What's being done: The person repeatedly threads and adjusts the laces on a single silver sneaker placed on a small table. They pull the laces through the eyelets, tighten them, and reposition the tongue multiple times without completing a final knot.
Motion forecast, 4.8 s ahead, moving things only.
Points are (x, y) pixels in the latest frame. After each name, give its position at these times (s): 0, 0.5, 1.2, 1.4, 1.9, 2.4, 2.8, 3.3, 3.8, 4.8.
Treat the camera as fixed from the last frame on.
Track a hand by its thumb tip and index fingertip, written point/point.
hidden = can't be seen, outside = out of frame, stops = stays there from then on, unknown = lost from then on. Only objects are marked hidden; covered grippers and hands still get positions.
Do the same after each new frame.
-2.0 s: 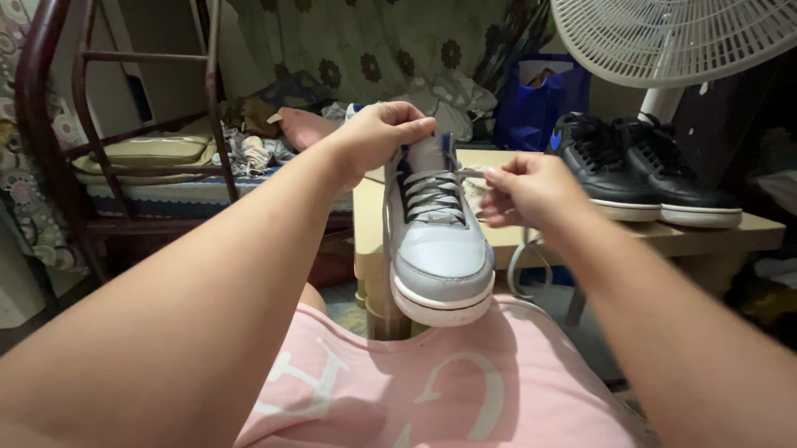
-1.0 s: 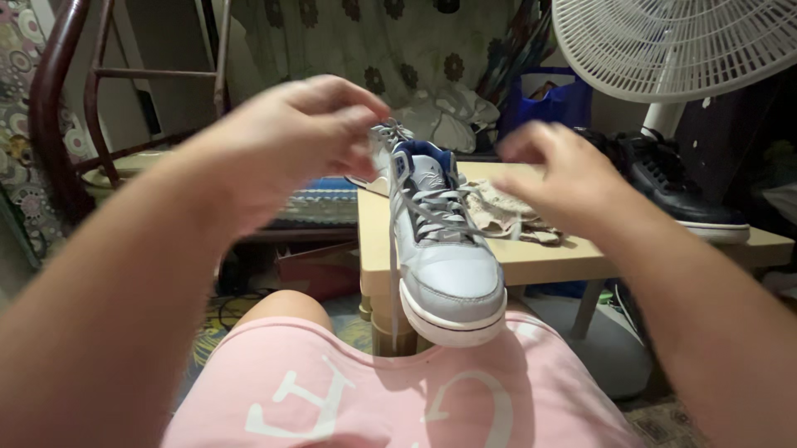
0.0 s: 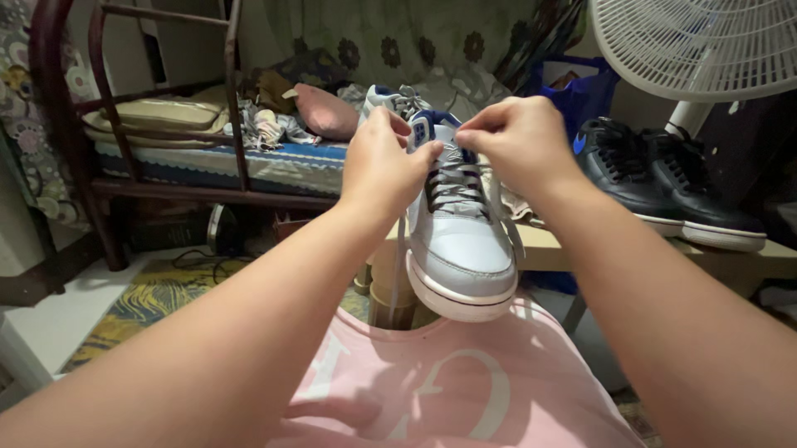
left hand: (439, 144)/(401, 131) (433, 134)/(405, 139) (405, 133)/(399, 133) (294, 140)/(297, 133) (370, 138)/(355, 121) (391, 137)/(374, 135) (428, 170)/(408, 170) (417, 53)/(422, 60) unknown
right hand: (460, 139)/(463, 128) (441, 142)/(448, 127) (438, 141)/(440, 131) (467, 135)/(457, 138) (488, 94)/(463, 134) (498, 94)/(471, 132) (511, 89)/(487, 130) (436, 136)/(426, 120) (468, 199)/(458, 201) (503, 174)/(494, 165)

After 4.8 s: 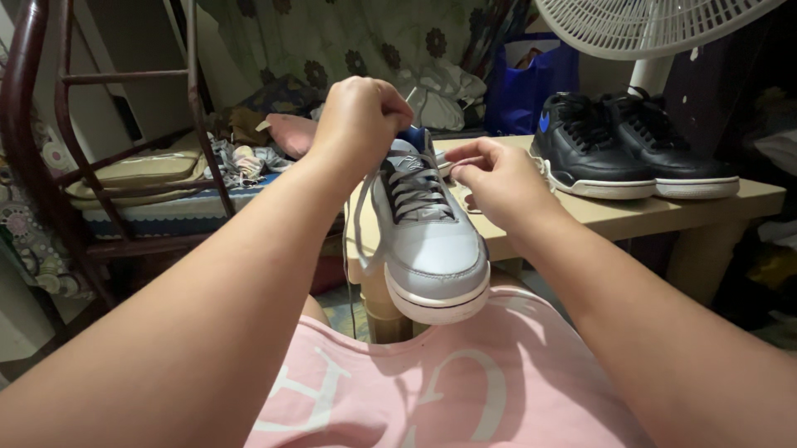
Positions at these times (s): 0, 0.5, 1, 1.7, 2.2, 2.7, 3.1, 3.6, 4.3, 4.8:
silver sneaker: (427, 230) (427, 229) (425, 232) (429, 232) (421, 232) (421, 232) (415, 231) (422, 235) (428, 234) (437, 260)
gray shoelace: (415, 189) (413, 189) (412, 193) (417, 191) (411, 190) (411, 189) (399, 188) (412, 192) (418, 190) (468, 164)
left hand: (398, 120)/(407, 110) (399, 114)/(402, 106) (390, 135)/(400, 137) (408, 141)/(403, 101) (379, 129)/(390, 126) (384, 139)/(405, 137) (389, 147)/(369, 149) (400, 128)/(408, 133) (402, 128)/(403, 124) (477, 164)/(479, 161)
right hand: (456, 170)/(447, 162) (453, 172)/(444, 167) (448, 175)/(438, 167) (436, 145)/(437, 146) (537, 169)/(545, 146) (520, 169)/(533, 164) (431, 163)/(436, 158) (454, 151)/(452, 152) (475, 171)/(473, 173) (490, 154)/(454, 147)

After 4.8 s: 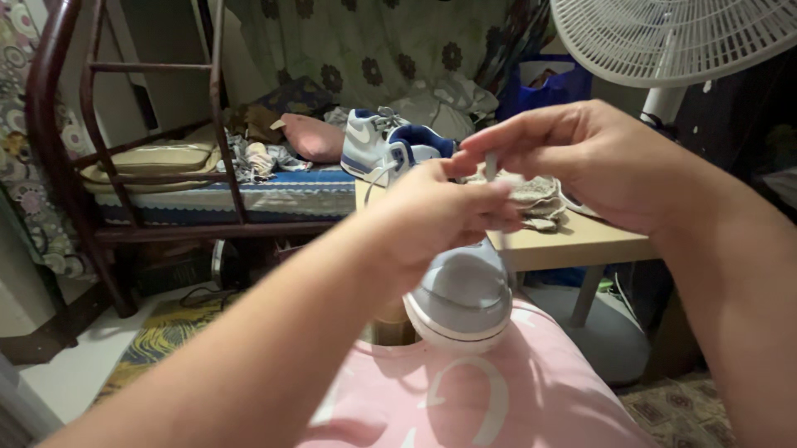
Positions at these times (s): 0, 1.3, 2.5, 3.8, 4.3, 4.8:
silver sneaker: (455, 265) (443, 245) stops
gray shoelace: (493, 174) (429, 206) (423, 199) (424, 199) (433, 195) (425, 175)
left hand: (503, 175)/(503, 172) (393, 142)/(375, 148) (398, 142)/(380, 150) (338, 141)/(340, 147) (159, 196)/(160, 202) (462, 200)/(381, 144)
right hand: (516, 167)/(481, 157) (438, 150)/(430, 146) (412, 141)/(404, 132) (418, 156)/(420, 149) (460, 94)/(446, 146) (420, 147)/(429, 139)

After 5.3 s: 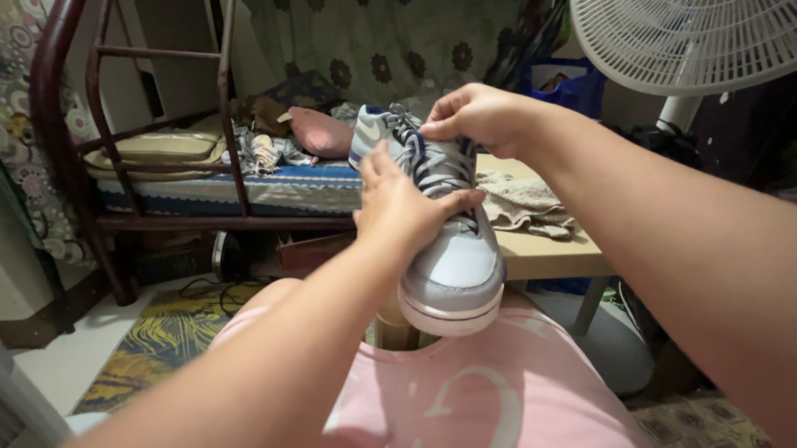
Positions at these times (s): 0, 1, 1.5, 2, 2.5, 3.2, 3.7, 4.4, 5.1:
gray shoelace: (445, 174) (452, 188) (447, 200) (445, 197) (449, 200) (445, 196) (436, 203) (438, 203) (443, 206)
left hand: (471, 195)/(381, 145) (413, 162)/(403, 167) (425, 92)/(424, 80) outside (392, 26)/(412, 20) (439, 99)/(460, 94) (444, 152)/(454, 136) (447, 156)/(445, 126) (452, 156)/(445, 125)
right hand: (422, 133)/(426, 138) (438, 141)/(442, 142) (445, 131)/(423, 116) (471, 161)/(466, 155) (530, 143)/(491, 112) (474, 153)/(460, 147) (477, 157)/(461, 144) (481, 162)/(463, 147) (481, 155)/(466, 147)

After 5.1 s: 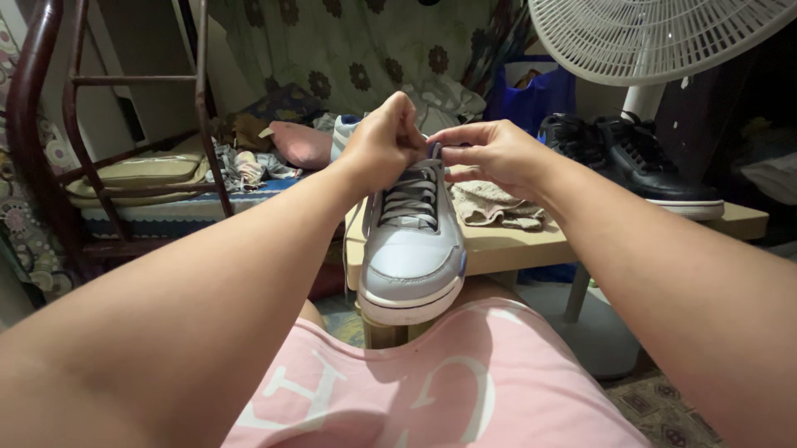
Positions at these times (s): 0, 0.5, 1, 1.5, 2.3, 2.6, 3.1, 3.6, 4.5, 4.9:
left hand: (419, 154)/(409, 125) (423, 152)/(409, 123) (418, 151)/(411, 121) (422, 149)/(435, 79) (394, 135)/(418, 110) (403, 151)/(418, 141) (408, 133)/(405, 113) (413, 131)/(383, 137) (409, 126)/(413, 133) (397, 159)/(361, 122)
right hand: (445, 151)/(431, 144) (451, 152)/(435, 142) (449, 152)/(435, 142) (451, 151)/(439, 139) (574, 168)/(576, 167) (482, 160)/(494, 144) (478, 152)/(474, 160) (456, 175)/(455, 184) (486, 169)/(474, 187) (481, 131)/(468, 142)

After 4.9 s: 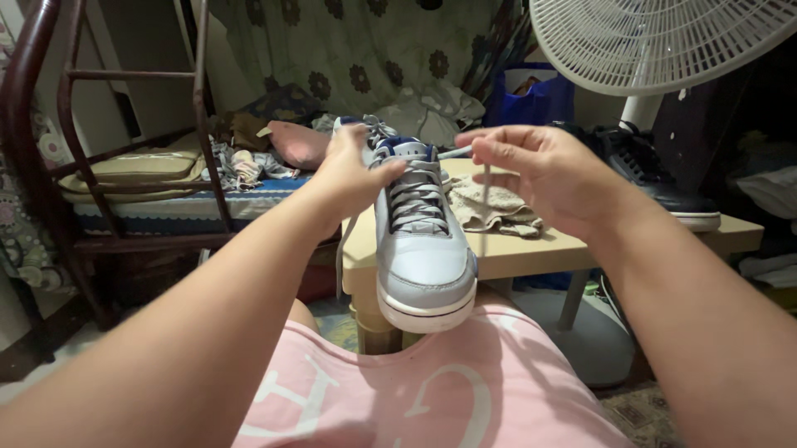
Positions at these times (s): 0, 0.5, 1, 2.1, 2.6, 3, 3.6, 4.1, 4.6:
left hand: (399, 166)/(364, 129) (423, 128)/(423, 128) (398, 97)/(406, 124) (315, 181)/(326, 157) (373, 161)/(366, 161) (397, 120)/(403, 119) (405, 144)/(396, 112) (394, 139)/(380, 95) (394, 123)/(397, 110)
right hand: (485, 143)/(471, 153) (423, 118)/(399, 98) (440, 159)/(415, 152) (511, 187)/(497, 156) (437, 171)/(439, 175) (444, 107)/(431, 113) (417, 137)/(408, 133) (409, 145)/(411, 133) (408, 131)/(422, 128)

